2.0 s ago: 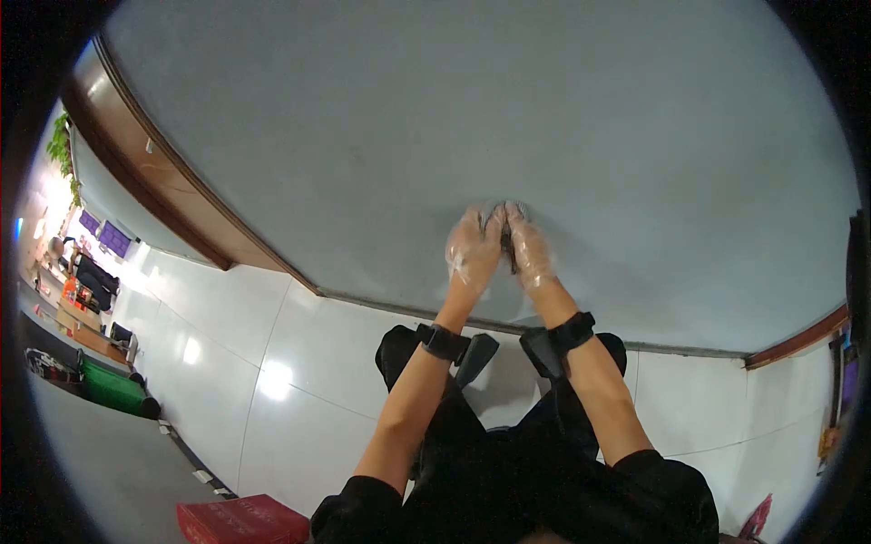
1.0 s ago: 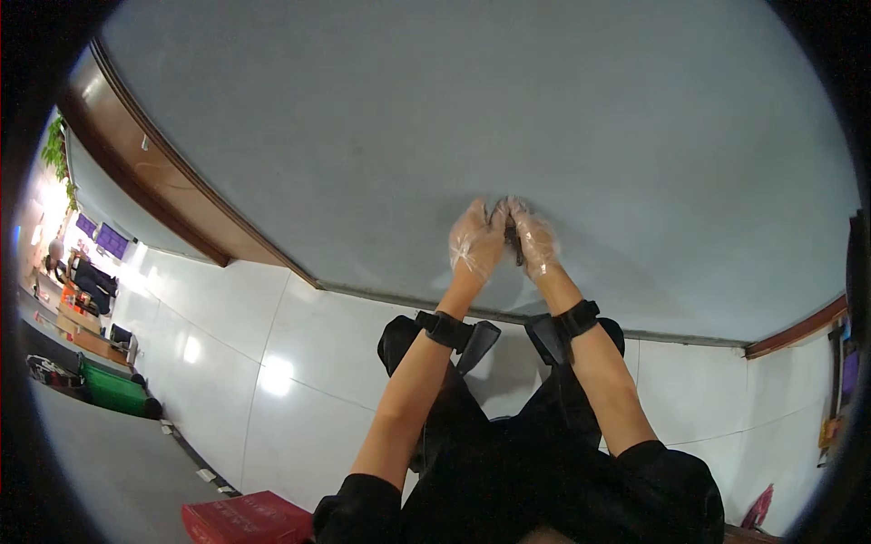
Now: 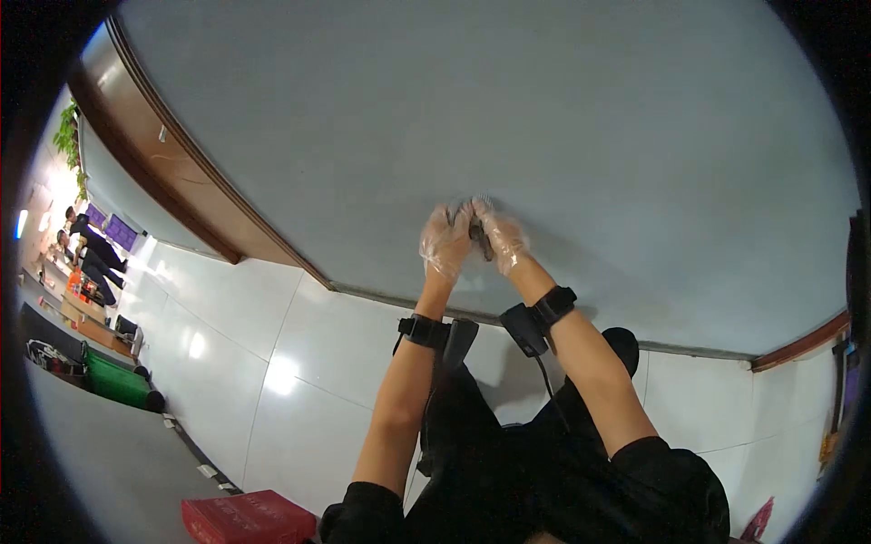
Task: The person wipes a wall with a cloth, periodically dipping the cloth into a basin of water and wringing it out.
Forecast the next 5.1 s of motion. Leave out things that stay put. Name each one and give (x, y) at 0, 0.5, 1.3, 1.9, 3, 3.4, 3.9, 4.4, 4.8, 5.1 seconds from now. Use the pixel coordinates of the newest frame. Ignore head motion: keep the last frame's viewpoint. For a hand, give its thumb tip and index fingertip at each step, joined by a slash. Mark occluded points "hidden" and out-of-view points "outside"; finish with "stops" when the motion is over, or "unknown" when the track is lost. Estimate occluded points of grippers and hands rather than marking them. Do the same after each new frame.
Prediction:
gray cleaning cloth: (475, 227) (474, 241) (465, 185) hidden (440, 197) (454, 239) (557, 305) (564, 160) (560, 188) (566, 242)
left hand: (465, 206)/(460, 212) (462, 223)/(466, 229) (397, 252)/(405, 255) (372, 249)/(382, 249) (424, 246)/(432, 248) (453, 244)/(469, 246) (553, 287)/(572, 297) (561, 176)/(559, 141) (576, 210)/(610, 219) (567, 275)/(597, 274)
right hand: (477, 197)/(469, 214) (481, 223)/(472, 231) (482, 187)/(450, 185) (307, 200)/(306, 197) (454, 203)/(431, 194) (471, 244)/(447, 223) (570, 293)/(552, 305) (624, 305)/(613, 319) (646, 299)/(637, 306) (634, 292)/(625, 301)

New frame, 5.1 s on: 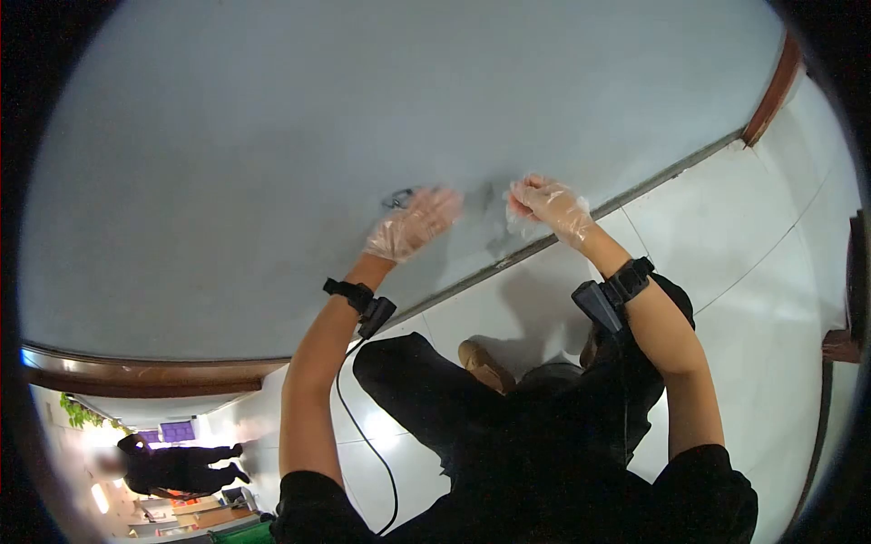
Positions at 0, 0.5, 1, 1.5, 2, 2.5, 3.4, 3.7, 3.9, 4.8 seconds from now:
gray cleaning cloth: (403, 201) (386, 146) (350, 133) (451, 70) (352, 146) (484, 128) (431, 80) (357, 199) (366, 176) (391, 151)
left hand: (434, 227)/(461, 201) (432, 146)/(460, 116) (408, 139)/(437, 121) (500, 105)/(526, 82) (402, 169)/(431, 146) (501, 142)/(515, 113) (406, 276)/(402, 256) (404, 285)/(400, 266) (416, 281)/(413, 262) (408, 267)/(418, 248)
right hand: (513, 186)/(515, 201) (512, 185)/(514, 198) (526, 169)/(524, 184) (520, 177)/(518, 187) (527, 170)/(525, 183) (546, 156)/(522, 160) (430, 126)/(381, 131) (375, 229)/(342, 243) (399, 178)/(366, 193) (428, 149)/(384, 169)

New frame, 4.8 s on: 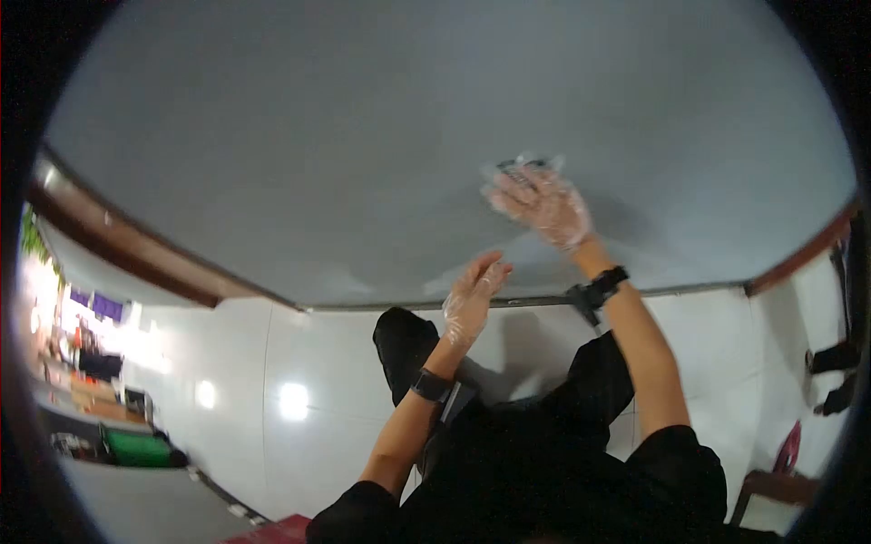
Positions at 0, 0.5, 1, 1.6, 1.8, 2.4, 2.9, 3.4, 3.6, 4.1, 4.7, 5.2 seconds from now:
gray cleaning cloth: (524, 170) (457, 165) (369, 191) (434, 170) (364, 186) (426, 196) (396, 265) (342, 198) (385, 193) (373, 193) (394, 194) (421, 188)
left hand: (494, 268)/(501, 257) (457, 284)/(461, 274) (443, 290)/(449, 280) (448, 293)/(455, 285) (432, 296)/(440, 289) (429, 283)/(442, 273) (397, 264)/(397, 249) (360, 210)/(348, 203) (395, 214)/(382, 198) (375, 210)/(357, 195) (396, 213)/(381, 192) (416, 215)/(405, 185)
right hand: (549, 186)/(514, 181) (470, 195)/(429, 193) (394, 207)/(363, 202) (451, 199)/(418, 193) (381, 196)/(350, 200) (438, 234)/(413, 220) (419, 275)/(409, 253) (399, 208)/(394, 207) (417, 208)/(406, 212) (415, 204)/(406, 210) (435, 222)/(428, 227) (422, 236)/(422, 224)

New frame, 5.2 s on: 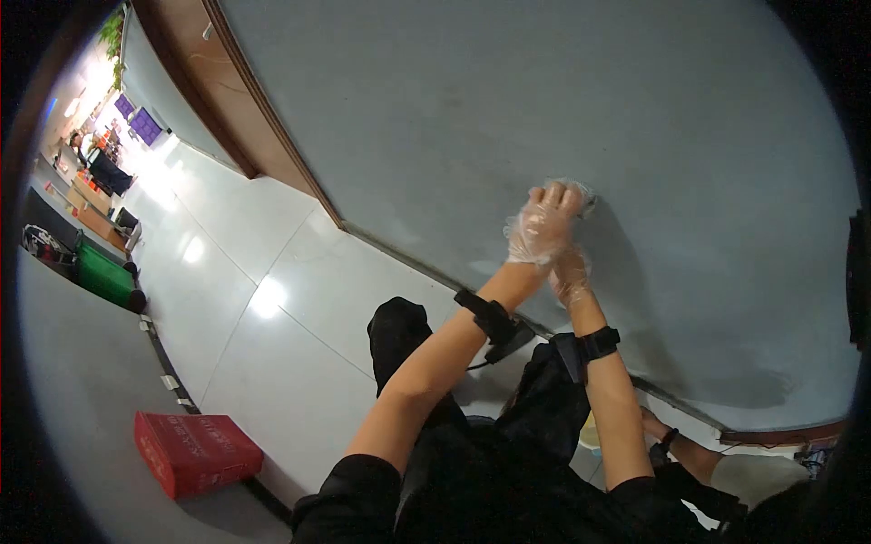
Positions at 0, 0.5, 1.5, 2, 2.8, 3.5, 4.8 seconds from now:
gray cleaning cloth: (574, 199) (464, 142) (440, 92) (567, 142) (599, 192) (625, 252) (700, 310)
left hand: (554, 218)/(563, 187) (470, 156)/(460, 141) (458, 108)/(453, 97) (554, 160)/(560, 131) (593, 211)/(616, 205) (613, 263)/(631, 260) (694, 305)/(711, 300)
right hand: (539, 238)/(539, 226) (543, 218)/(531, 215) (561, 226)/(546, 226) (578, 206)/(547, 206) (594, 242)/(571, 240) (625, 276)/(610, 270) (696, 355)/(683, 343)

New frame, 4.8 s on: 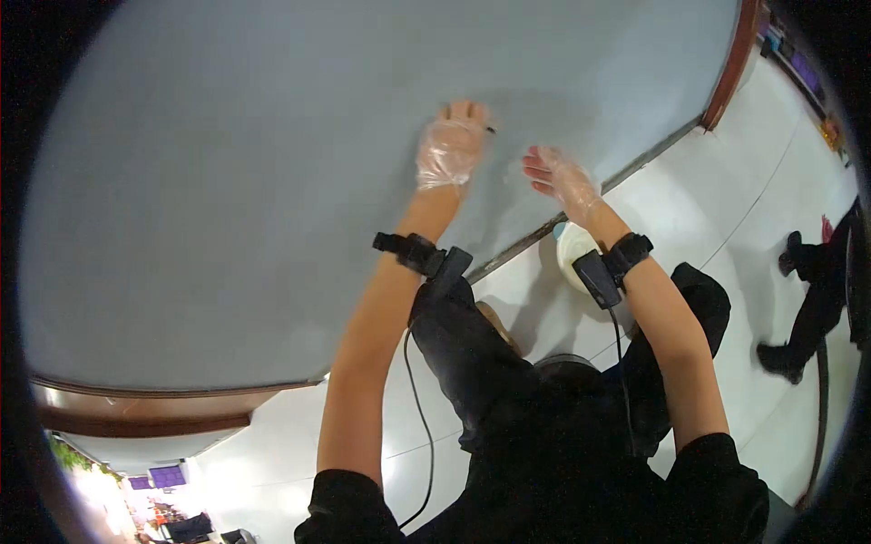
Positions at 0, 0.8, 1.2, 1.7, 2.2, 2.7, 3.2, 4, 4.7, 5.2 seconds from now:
gray cleaning cloth: (479, 126) (581, 242) (584, 246) (587, 251) (603, 253) (597, 245) (592, 226) (602, 220) (604, 215) (610, 219)
left hand: (470, 132)/(474, 108) (586, 245)/(578, 234) (586, 260)/(583, 241) (585, 263)/(590, 255) (605, 253)/(601, 246) (601, 233)/(601, 230) (585, 203)/(605, 205) (611, 203)/(617, 209) (603, 200)/(609, 210) (589, 190)/(607, 200)
right hand: (543, 145)/(529, 152) (623, 249)/(620, 248) (612, 276)/(608, 277) (611, 273)/(609, 275) (614, 240)/(611, 248) (596, 241)/(599, 241) (599, 226)/(597, 220) (604, 217)/(602, 205) (614, 208)/(605, 205) (607, 205)/(598, 211)

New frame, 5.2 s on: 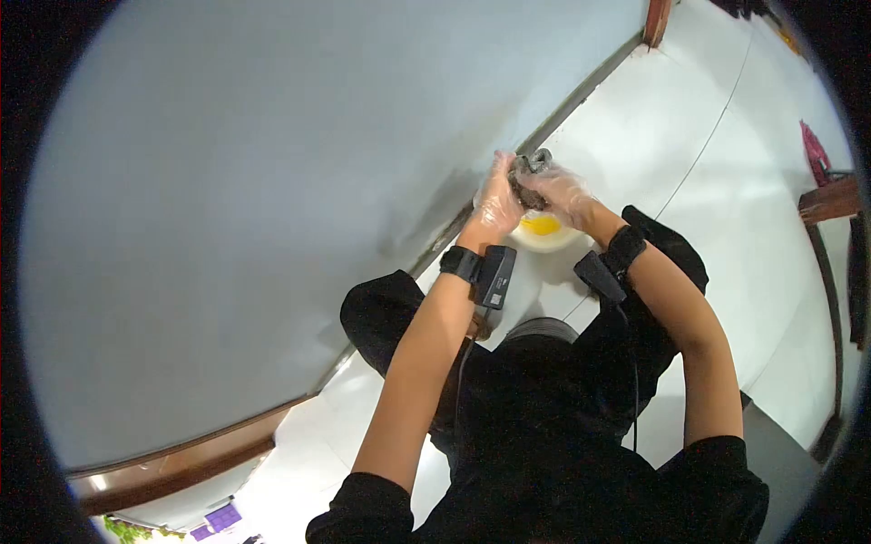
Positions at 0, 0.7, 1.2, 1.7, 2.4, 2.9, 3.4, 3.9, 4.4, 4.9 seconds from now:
gray cleaning cloth: (531, 178) (532, 155) (488, 98) (377, 59) (305, 20) (286, 212) (466, 54) (363, 200) (462, 46) (390, 221)
left hand: (498, 151)/(525, 156) (548, 152)/(522, 134) (484, 113)/(473, 84) (379, 103)/(411, 69) (315, 47)/(345, 4) (295, 222)/(318, 196) (462, 84)/(480, 63) (363, 216)/(382, 190) (461, 75)/(478, 53) (393, 237)/(401, 216)
right hand: (518, 166)/(516, 172) (536, 150)/(529, 149) (566, 114)/(541, 132) (460, 103)/(443, 120) (465, 74)/(427, 86) (477, 93)/(439, 103) (508, 88)/(483, 94) (449, 116)/(436, 131) (502, 99)/(500, 94) (498, 107)/(490, 104)

